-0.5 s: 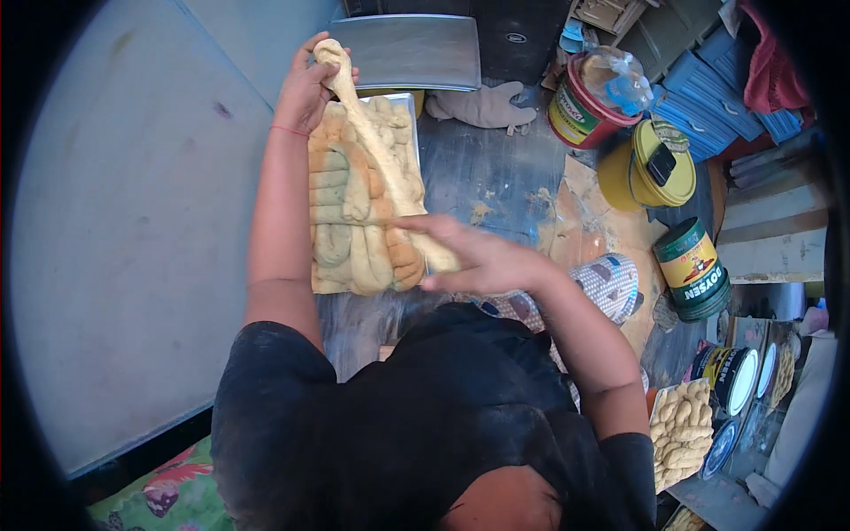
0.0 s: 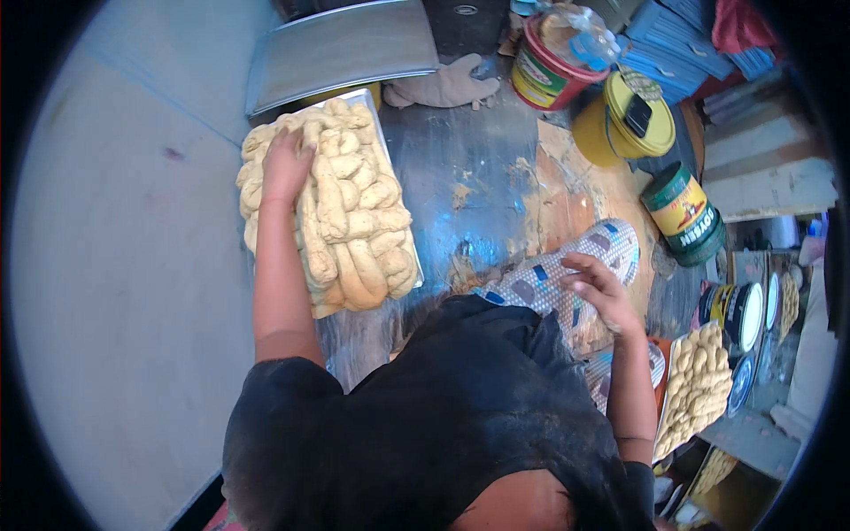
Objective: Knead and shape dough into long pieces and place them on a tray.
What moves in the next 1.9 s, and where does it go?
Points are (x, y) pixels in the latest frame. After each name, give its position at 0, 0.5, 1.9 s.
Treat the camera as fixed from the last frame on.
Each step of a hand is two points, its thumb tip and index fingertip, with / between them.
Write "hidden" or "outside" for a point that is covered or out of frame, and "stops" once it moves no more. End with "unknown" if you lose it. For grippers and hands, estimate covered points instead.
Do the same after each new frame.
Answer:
thick dough lump with a curved tail: hidden (594, 454) (562, 432)
left hand: (309, 144)/(295, 128) (587, 245)/(608, 220) (597, 427)/(598, 414)
right hand: (574, 284)/(569, 255) (681, 372)/(685, 353) (549, 440)/(549, 435)

